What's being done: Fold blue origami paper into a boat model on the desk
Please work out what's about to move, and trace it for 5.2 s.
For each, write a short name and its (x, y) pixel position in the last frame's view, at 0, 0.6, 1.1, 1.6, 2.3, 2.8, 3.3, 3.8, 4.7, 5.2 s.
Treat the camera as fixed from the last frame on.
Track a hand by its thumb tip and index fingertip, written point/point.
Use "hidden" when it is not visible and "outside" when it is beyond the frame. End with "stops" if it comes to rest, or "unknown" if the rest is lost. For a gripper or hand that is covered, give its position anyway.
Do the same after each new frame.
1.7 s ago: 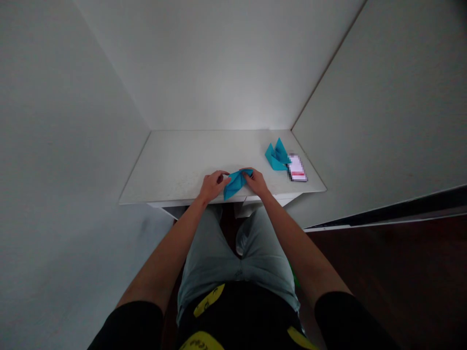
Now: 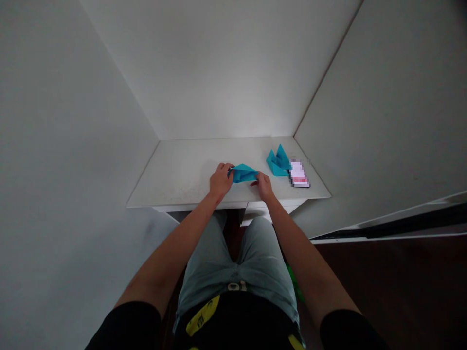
blue origami paper: (244, 174) (254, 176) (257, 174) (259, 176) (248, 182) (247, 182) (253, 179) (244, 180) (236, 187) (228, 184)
left hand: (232, 170)/(234, 168) (249, 180)/(249, 175) (251, 180)/(251, 170) (253, 179)/(254, 170) (243, 174)/(243, 173) (241, 180)/(240, 170) (247, 180)/(245, 168) (237, 172)/(236, 165) (232, 170)/(232, 178) (223, 170)/(226, 173)
right hand: (255, 171)/(255, 178) (253, 173)/(252, 179) (256, 171)/(256, 177) (254, 172)/(251, 176) (247, 180)/(253, 172) (240, 187)/(247, 170) (245, 180)/(255, 166) (247, 181)/(253, 165) (237, 189)/(238, 184) (229, 195)/(237, 198)

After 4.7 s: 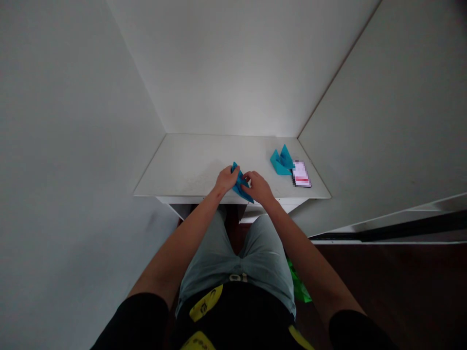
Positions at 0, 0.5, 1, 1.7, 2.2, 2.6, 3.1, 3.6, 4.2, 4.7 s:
blue origami paper: (240, 184) (233, 180) (233, 177) (241, 178) (250, 181) (257, 184) (257, 174) (250, 178) (250, 182) (243, 175)
left hand: (238, 166)/(237, 175) (229, 167)/(231, 170) (226, 164)/(228, 166) (231, 175)/(232, 174) (243, 181)/(247, 178) (254, 183)/(257, 178) (252, 169)/(250, 169) (244, 169)/(239, 171) (242, 180)/(240, 180) (235, 163)/(234, 164)
right hand: (242, 185)/(243, 181) (233, 191)/(241, 194) (244, 188)/(241, 188) (257, 172)/(259, 172) (258, 177)/(256, 176) (262, 176)/(257, 179) (257, 175)/(268, 164) (262, 176)/(263, 171) (248, 171)/(249, 173) (259, 169)/(260, 174)

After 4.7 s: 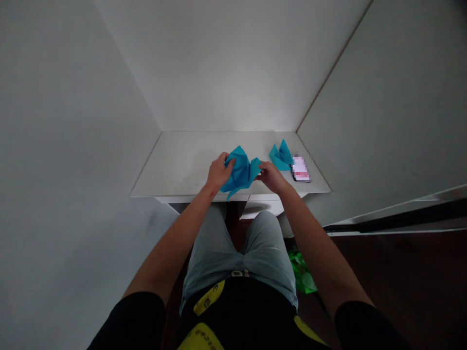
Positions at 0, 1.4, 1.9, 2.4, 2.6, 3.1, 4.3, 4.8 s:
blue origami paper: (241, 172) (233, 173) (230, 171) (231, 173) (225, 172) (188, 164) (180, 164) (180, 164)
blue origami paper: (277, 159) (277, 159) (277, 159) (277, 159) (277, 159) (277, 156) (250, 165) (241, 172)
left hand: (233, 159)/(232, 161) (208, 164)/(203, 155) (227, 175)/(223, 163) (241, 172)/(232, 165) (236, 175)/(232, 163) (195, 168)/(192, 161) (237, 176)/(230, 161) (232, 174)/(234, 163)
right hand: (257, 165)/(259, 170) (257, 167)/(260, 163) (233, 173)/(236, 164) (246, 169)/(249, 165) (252, 167)/(253, 161) (265, 168)/(279, 157) (244, 175)/(243, 172) (236, 182)/(234, 181)

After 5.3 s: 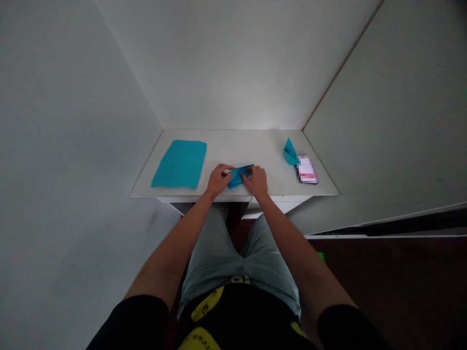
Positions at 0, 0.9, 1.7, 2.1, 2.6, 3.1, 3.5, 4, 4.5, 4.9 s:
blue origami paper: (239, 176) (244, 167) (248, 165) (242, 167) (239, 168) (238, 172) (239, 177) (239, 177) (230, 173) (229, 173)
left hand: (229, 173)/(234, 169) (243, 176)/(237, 163) (245, 174)/(243, 172) (230, 174)/(234, 176) (225, 186)/(231, 181) (228, 188)/(230, 183) (239, 170)/(240, 166) (243, 158)/(243, 159) unknown
right hand: (243, 173)/(246, 172) (255, 163)/(254, 171) (260, 163)/(256, 170) (260, 162)/(259, 171) (259, 164)/(260, 163) (240, 180)/(239, 178) (238, 183)/(239, 183) (236, 184)/(238, 177) (235, 183)/(236, 176) (236, 185)/(233, 179)

